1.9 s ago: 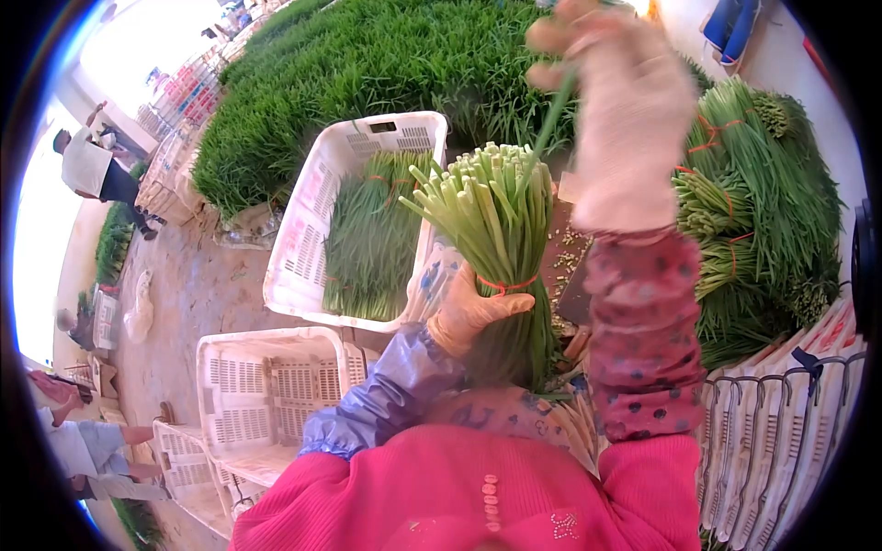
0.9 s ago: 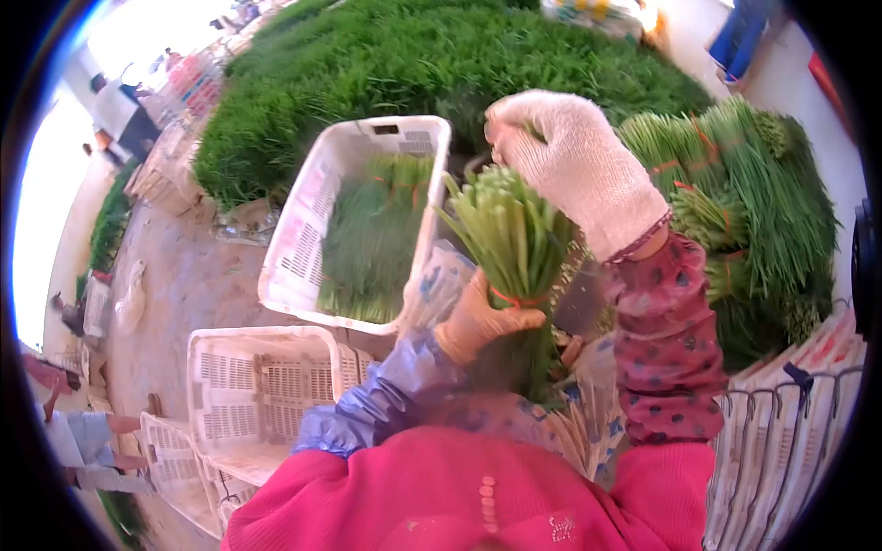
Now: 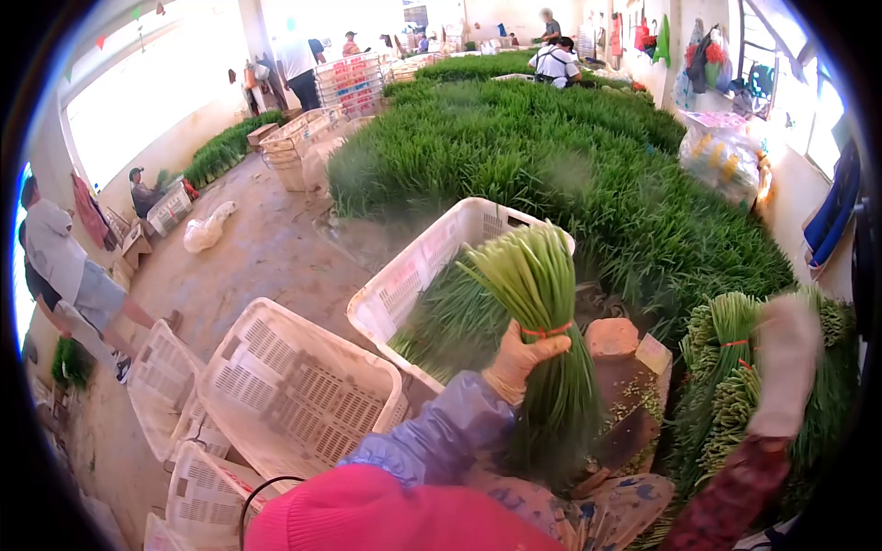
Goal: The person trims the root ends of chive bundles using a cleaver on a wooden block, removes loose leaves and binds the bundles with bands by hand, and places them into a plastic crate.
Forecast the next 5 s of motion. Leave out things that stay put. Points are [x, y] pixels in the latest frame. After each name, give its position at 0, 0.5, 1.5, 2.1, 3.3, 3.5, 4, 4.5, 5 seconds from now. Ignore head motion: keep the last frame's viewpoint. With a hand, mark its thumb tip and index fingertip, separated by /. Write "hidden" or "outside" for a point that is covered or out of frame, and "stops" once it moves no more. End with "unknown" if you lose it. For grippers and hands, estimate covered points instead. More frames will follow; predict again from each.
banded chive bundle: [549, 344] [621, 386] [541, 391] [566, 366] [576, 409] [570, 397] [567, 405] stops
left hand: [565, 342]/[558, 310] [581, 423]/[603, 338] [532, 339]/[543, 341] [545, 346]/[553, 351] [576, 381]/[575, 368] [573, 371]/[571, 362] [574, 369]/[571, 363] [575, 379]/[572, 372] [571, 384]/[574, 370]
right hand: [770, 324]/[766, 316] [622, 363]/[678, 313] [623, 398]/[622, 365] [584, 410]/[594, 407] [565, 487]/[580, 465] [632, 467]/[643, 462] [552, 460]/[566, 443] [623, 418]/[627, 420] [637, 409]/[634, 407]

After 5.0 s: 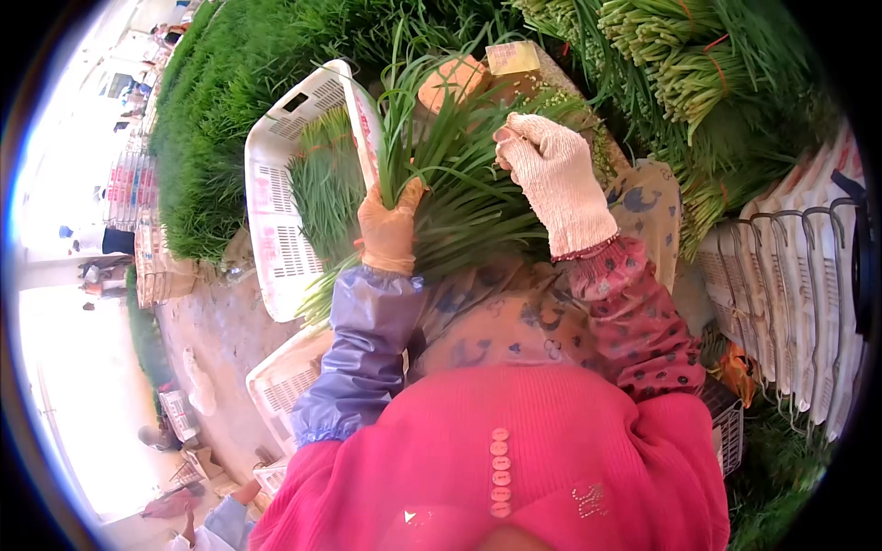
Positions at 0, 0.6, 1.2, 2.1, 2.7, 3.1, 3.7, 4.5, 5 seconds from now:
banded chive bundle: [448, 204] [455, 202] [451, 204] [429, 191] [438, 208] [450, 210] [438, 209] [382, 263] [423, 248]
left hand: [417, 182]/[409, 167] [404, 181]/[394, 168] [424, 185]/[398, 159] [393, 186]/[384, 179] [395, 178]/[397, 177] [406, 188]/[405, 181] [435, 209]/[421, 187] [442, 241]/[431, 185] [416, 306]/[401, 280]
right hand: [498, 139]/[498, 138] [567, 99]/[561, 104] [507, 167]/[508, 160] [480, 260]/[462, 216] [525, 212]/[515, 164] [497, 160]/[490, 129] [515, 108]/[498, 66] [499, 266]/[472, 203] [504, 264]/[486, 215]

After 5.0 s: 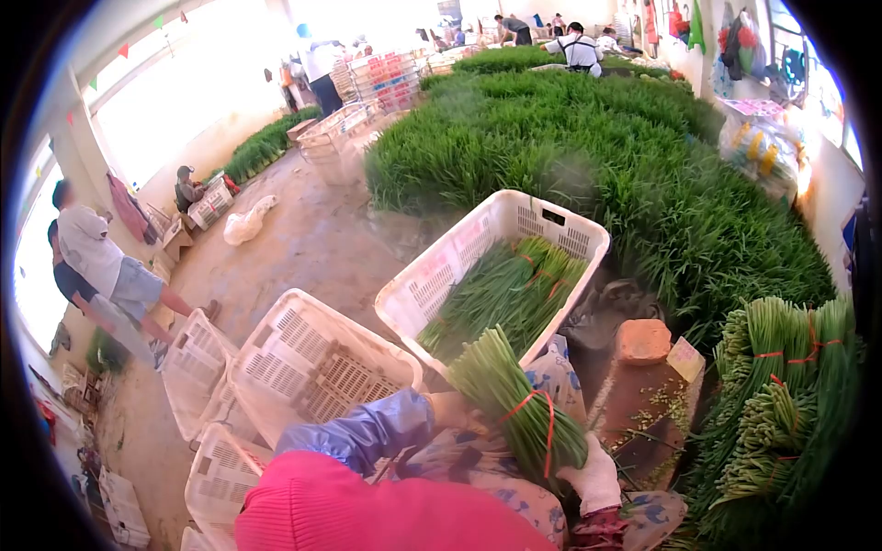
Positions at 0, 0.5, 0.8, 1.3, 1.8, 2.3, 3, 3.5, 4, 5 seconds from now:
banded chive bundle: [531, 413] [539, 379] [528, 377] [538, 393] [560, 402] [617, 398] [638, 214] [638, 355] [629, 365] [607, 356]
cleaver: [648, 452] [648, 452] [648, 452] [648, 452] [648, 452] hidden hidden [658, 445] [644, 448] [676, 434]
left hand: [479, 433]/[487, 408] [510, 350]/[546, 347] [499, 333]/[522, 331] [522, 377]/[559, 344] [532, 429]/[587, 355] [597, 456]/[589, 326] [654, 263]/[623, 164] [626, 381]/[660, 356] [615, 409]/[679, 378] [621, 423]/[661, 383]
right hand: [561, 475]/[584, 441] [566, 452]/[578, 429] [551, 485]/[572, 449] [581, 422]/[591, 404] [536, 461]/[598, 392] [583, 430]/[658, 399] [613, 414]/[639, 385] [611, 471]/[622, 468] [625, 479]/[637, 477] [645, 466]/[649, 470]

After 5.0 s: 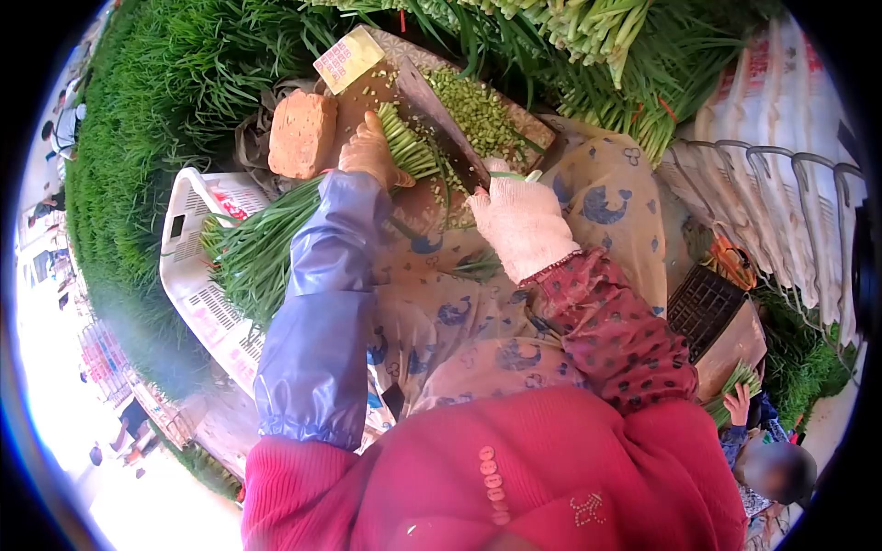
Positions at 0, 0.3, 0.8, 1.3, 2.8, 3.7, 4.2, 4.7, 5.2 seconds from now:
banded chive bundle: [303, 214] [297, 217] [304, 220] [303, 226] [282, 350] [283, 389] [321, 255] [185, 332] [183, 472]
cleaver: [444, 121] [432, 133] [429, 135] [412, 118] hidden [444, 135] stops
left hand: [408, 188]/[365, 110] [406, 179]/[367, 120] [408, 181]/[381, 121] [388, 139]/[376, 120] [221, 456]/[166, 397] [261, 496]/[168, 385] [402, 433]/[214, 313] [198, 482]/[139, 420] [176, 467]/[167, 481]
right hand: [479, 195]/[490, 180] [470, 201]/[481, 186] [467, 194]/[484, 186] [437, 176]/[457, 167] [432, 403]/[374, 343] [386, 396]/[281, 380] [417, 341]/[402, 262] [334, 373]/[250, 346] [425, 254]/[405, 230]

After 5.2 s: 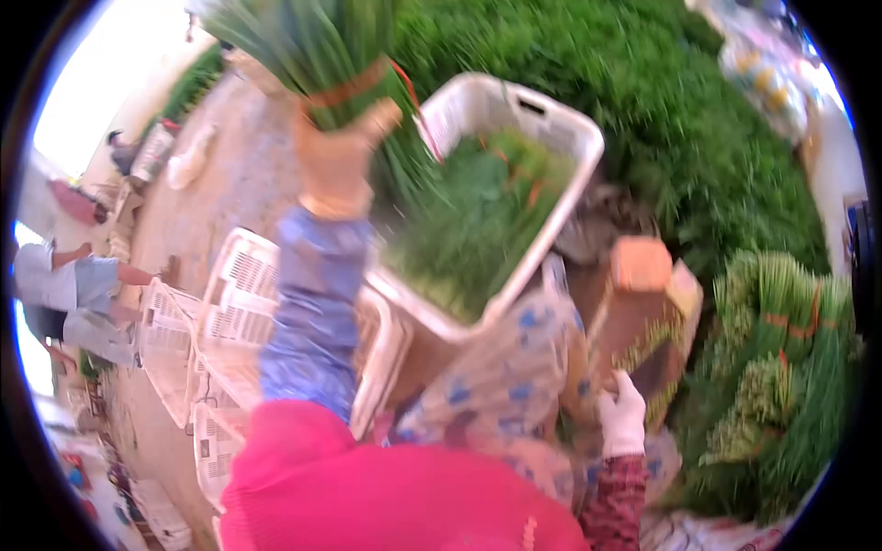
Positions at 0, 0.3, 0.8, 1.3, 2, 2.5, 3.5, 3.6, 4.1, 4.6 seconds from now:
banded chive bundle: [358, 103] [423, 143] [408, 157] [482, 252] [519, 220] [524, 230] [562, 267] [562, 267] [562, 267] hidden
banded chive bundle: [830, 351] [830, 351] [830, 351] [830, 351] [830, 351] [830, 351] [830, 351] [830, 351] [830, 351] [828, 376]
left hand: [400, 105]/[356, 67] [460, 137]/[400, 110] [386, 173]/[380, 141] [423, 249]/[414, 232] [476, 297]/[470, 256] [490, 294]/[476, 290] unknown
right hand: [600, 394]/[610, 374] [539, 241]/[580, 166] [457, 133]/[448, 74] [513, 256]/[494, 236] [526, 321]/[523, 313] [528, 322]/[524, 312] [565, 417]/[572, 400] [576, 434]/[586, 419] [756, 475]/[766, 464] [816, 360]/[835, 356]

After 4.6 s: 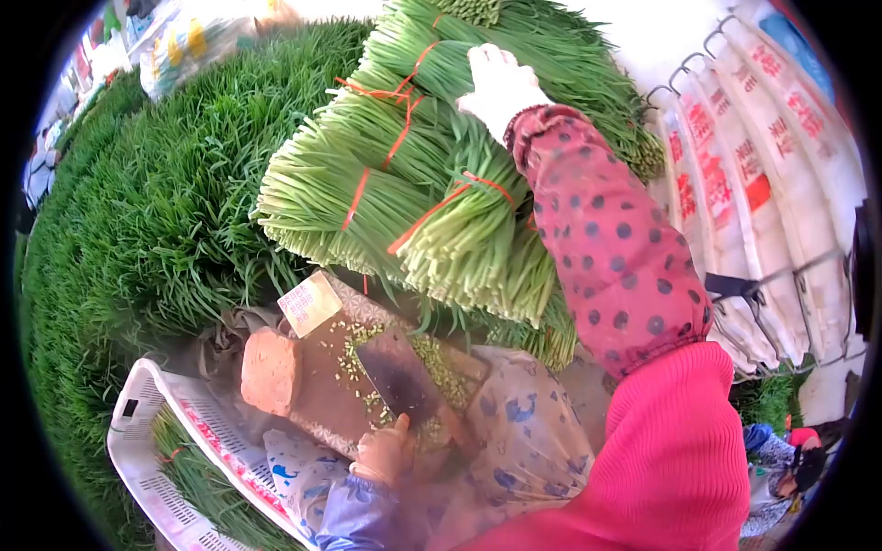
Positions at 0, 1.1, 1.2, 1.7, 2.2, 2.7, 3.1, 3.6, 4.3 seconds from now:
banded chive bundle: [496, 76] outside [215, 550] [273, 454] [318, 441] [295, 461] [294, 458] [295, 451] [284, 467]
left hand: [411, 440]/[401, 424] outside/[169, 475] outside/[125, 503] [296, 452]/[257, 406] [320, 452]/[281, 400] [393, 429]/[333, 367] [388, 423]/[346, 375] [384, 417]/[347, 381] [354, 457]/[317, 391]
right hand: [461, 99]/[474, 56] [317, 431]/[335, 340] outside/[244, 536] [450, 423]/[449, 406] [435, 415]/[441, 395] [439, 419]/[447, 406] [449, 445]/[456, 429] [439, 438]/[447, 427] [441, 414]/[452, 398]

